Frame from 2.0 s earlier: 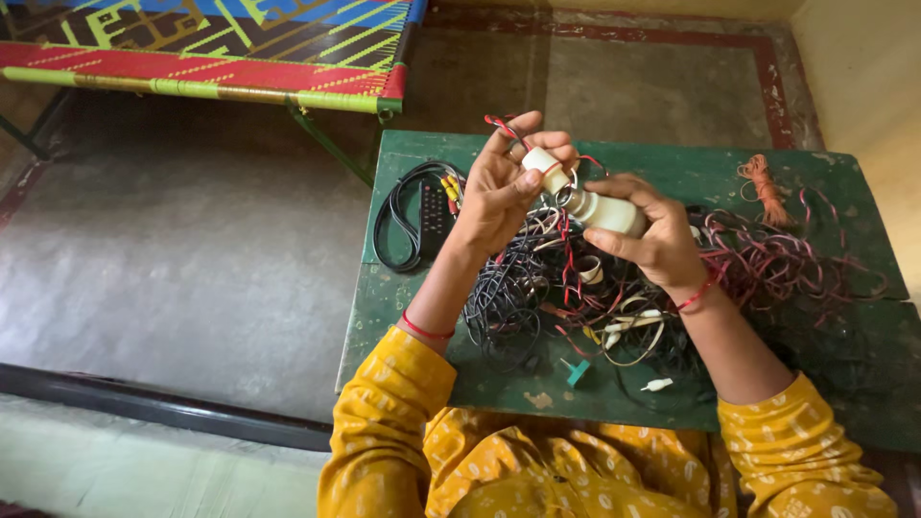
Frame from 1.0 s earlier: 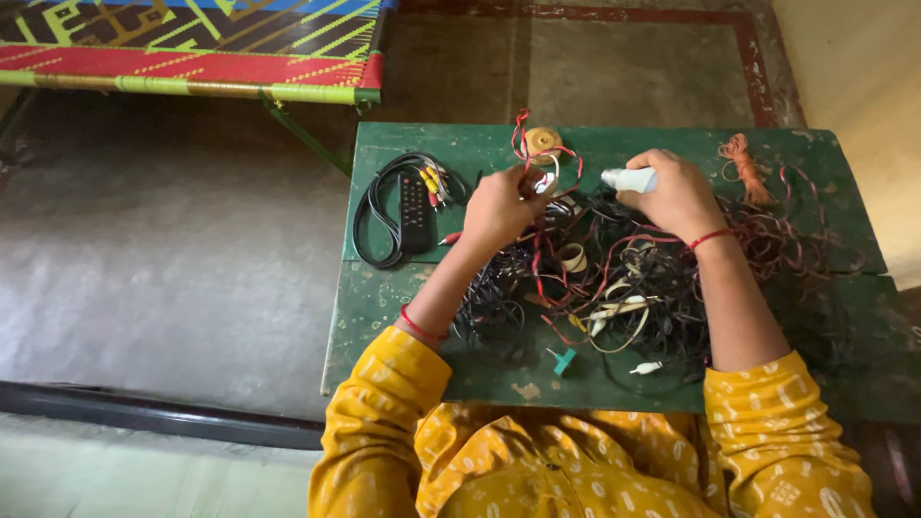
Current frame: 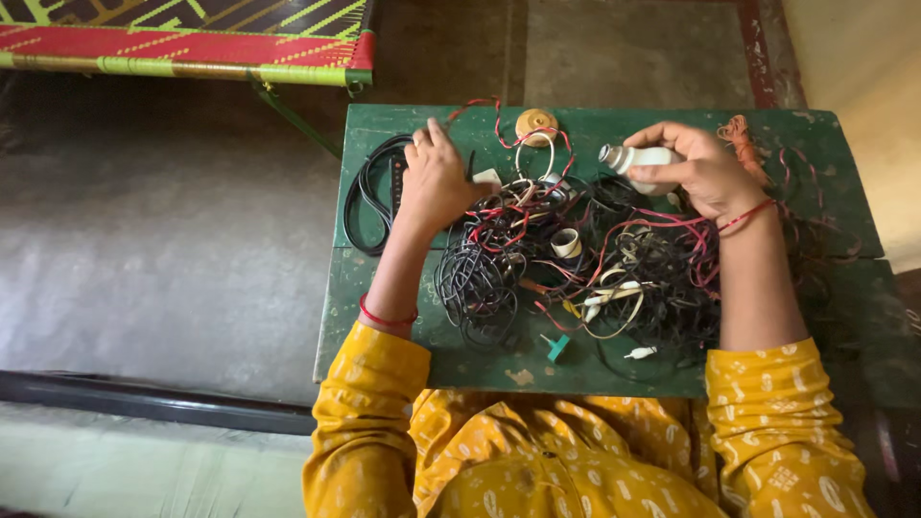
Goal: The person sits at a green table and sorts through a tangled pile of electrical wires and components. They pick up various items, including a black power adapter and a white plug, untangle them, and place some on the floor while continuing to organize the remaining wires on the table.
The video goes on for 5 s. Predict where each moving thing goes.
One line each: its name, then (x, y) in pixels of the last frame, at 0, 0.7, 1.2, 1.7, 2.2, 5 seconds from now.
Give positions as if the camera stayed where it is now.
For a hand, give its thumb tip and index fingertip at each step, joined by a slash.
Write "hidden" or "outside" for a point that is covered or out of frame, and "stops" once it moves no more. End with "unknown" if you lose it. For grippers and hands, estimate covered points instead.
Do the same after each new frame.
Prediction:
white light bulb: (643, 163) (649, 177) (660, 159) (563, 174) (510, 183) outside
left hand: (494, 190)/(428, 123) (560, 272)/(583, 224) (580, 260)/(586, 215) (568, 188)/(557, 149) (513, 187)/(489, 160) (290, 292)/(284, 281)
right hand: (638, 171)/(630, 147) (641, 200)/(641, 167) (655, 147)/(652, 143) (569, 200)/(571, 182) (535, 202)/(535, 190) unknown

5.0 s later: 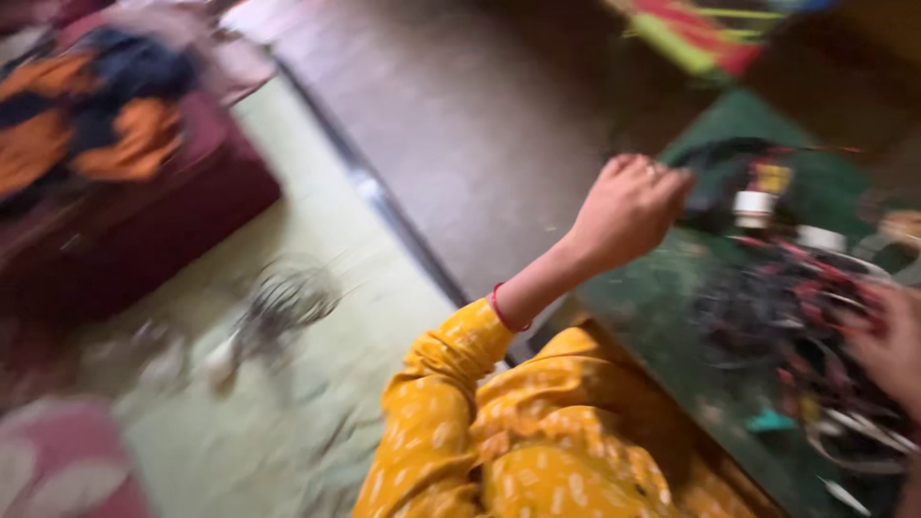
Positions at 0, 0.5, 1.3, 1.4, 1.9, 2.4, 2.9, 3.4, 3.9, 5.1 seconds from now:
left hand: (669, 196)/(676, 184) (790, 319)/(828, 267) (910, 333)/outside (907, 326)/outside (906, 325)/outside (915, 324)/outside outside outside outside outside

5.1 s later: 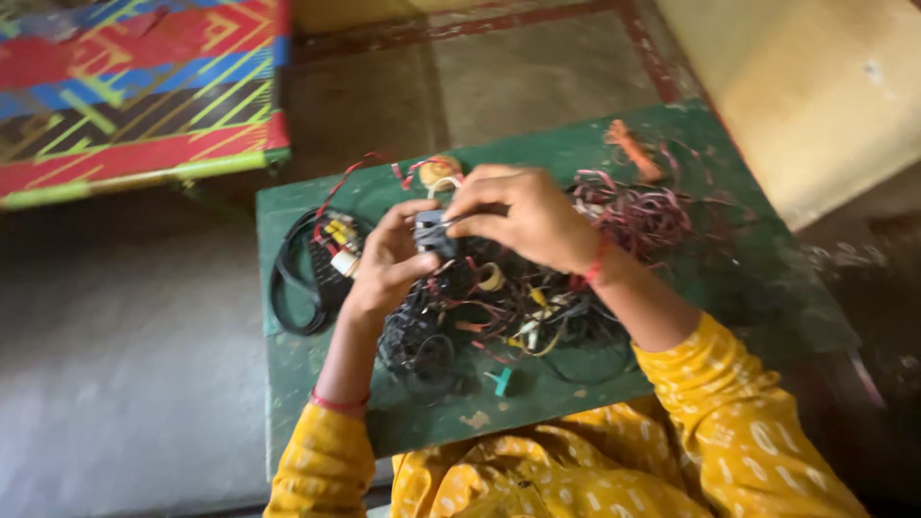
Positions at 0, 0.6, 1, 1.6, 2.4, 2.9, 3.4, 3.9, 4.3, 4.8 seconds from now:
black power adapter with cord: (435, 233) (423, 229) (433, 228) (439, 225) (437, 215) (455, 216) (435, 208) (410, 200) (442, 219) (425, 201)
orange cord bundle: (633, 151) (633, 151) (632, 147) (543, 99) hidden hidden hidden hidden hidden hidden
left hand: (438, 261)/(434, 202) (441, 254)/(412, 199) (444, 248)/(418, 201) (463, 242)/(435, 201) (469, 238)/(435, 183) (466, 275)/(442, 179) (423, 231)/(415, 178) (390, 217)/(395, 172) (433, 235)/(433, 191) (405, 206)/(405, 177)
right hand: (457, 230)/(455, 214) (452, 264)/(441, 242) (617, 132)/(624, 123) (550, 110)/(535, 100) (435, 219)/(423, 179) (480, 225)/(467, 190) (479, 202)/(463, 181) (582, 79)/(578, 74) (476, 206)/(456, 170) (466, 209)/(459, 183)

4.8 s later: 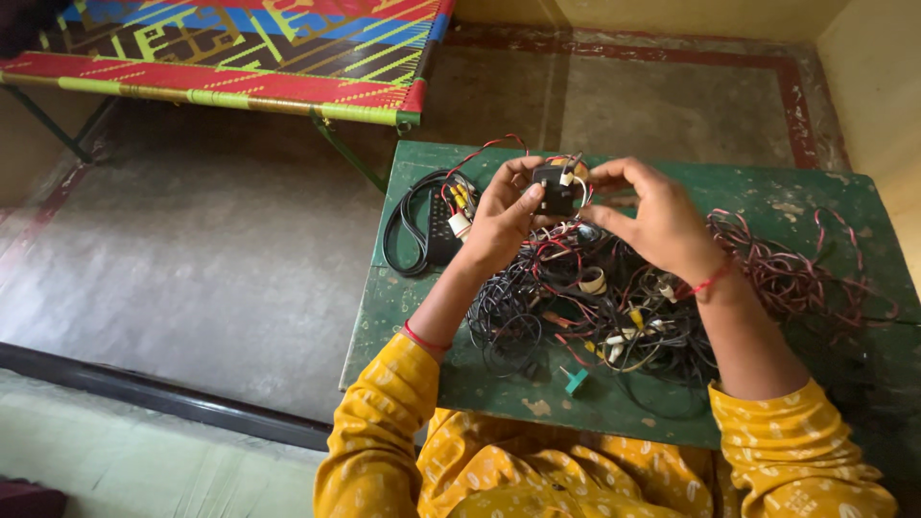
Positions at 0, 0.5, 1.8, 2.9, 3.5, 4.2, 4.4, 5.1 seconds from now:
black power adapter with cord: (555, 190) (547, 184) (590, 232) (583, 243) (566, 198) (535, 163) (531, 155) (543, 189)
left hand: (538, 189)/(544, 163) (517, 174)/(539, 154) (562, 223)/(575, 195) (573, 226)/(582, 229) (545, 207)/(566, 173) (514, 167)/(534, 171) (523, 178)/(519, 155) (563, 219)/(546, 163)
right hand: (592, 210)/(594, 183) (576, 204)/(576, 196) (682, 140)/(682, 135) (594, 208)/(596, 203) (631, 180)/(633, 174) (613, 241)/(604, 232) (561, 273)/(554, 212) (720, 161)/(715, 159)

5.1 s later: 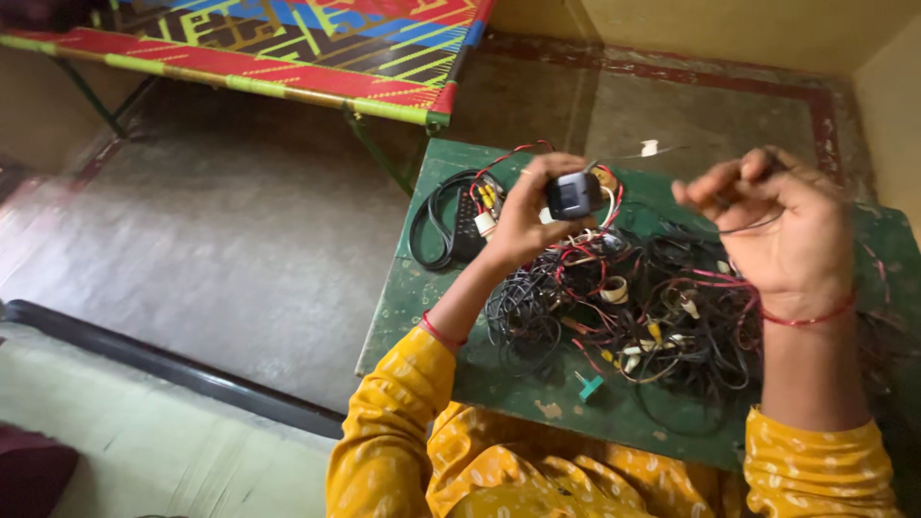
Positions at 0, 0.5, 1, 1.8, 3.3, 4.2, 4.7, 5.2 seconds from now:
black power adapter with cord: (573, 194) (552, 185) (547, 202) (556, 215) (557, 180) (554, 180) (572, 192) (590, 226)
left hand: (589, 226)/(577, 169) (570, 217)/(553, 149) (556, 241)/(566, 179) (558, 255)/(581, 198) (544, 194)/(550, 152) (556, 204)/(543, 155) (584, 208)/(570, 175) (575, 230)/(602, 210)
right hand: (755, 179)/(751, 176) (742, 154)/(722, 170) (710, 180)/(686, 184) (647, 193)/(621, 215) (620, 217)/(609, 215) (578, 248)/(578, 234) (572, 265)/(567, 258) (641, 216)/(649, 209)

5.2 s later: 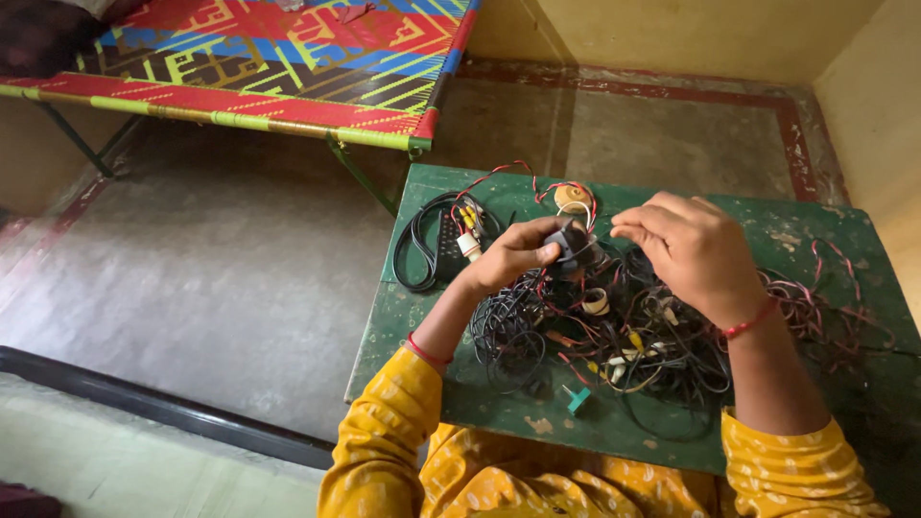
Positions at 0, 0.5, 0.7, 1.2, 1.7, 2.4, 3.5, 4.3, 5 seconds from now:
black power adapter with cord: (570, 245) (551, 244) (552, 251) (536, 210) (539, 192) (554, 201) (559, 247) (538, 207) (541, 205)
left hand: (556, 249)/(582, 228) (527, 252)/(560, 223) (529, 259)/(558, 228) (520, 220)/(522, 188) (529, 203)/(522, 189) (568, 231)/(545, 180) (535, 239)/(577, 214) (514, 211)/(536, 177) (522, 200)/(523, 185)
right hand: (615, 234)/(622, 227) (597, 237)/(598, 223) (596, 240)/(594, 227) (582, 260)/(581, 250) (577, 275)/(572, 263) (577, 264)/(578, 254) (615, 236)/(610, 222) (592, 253)/(591, 245) (590, 266)/(592, 259)

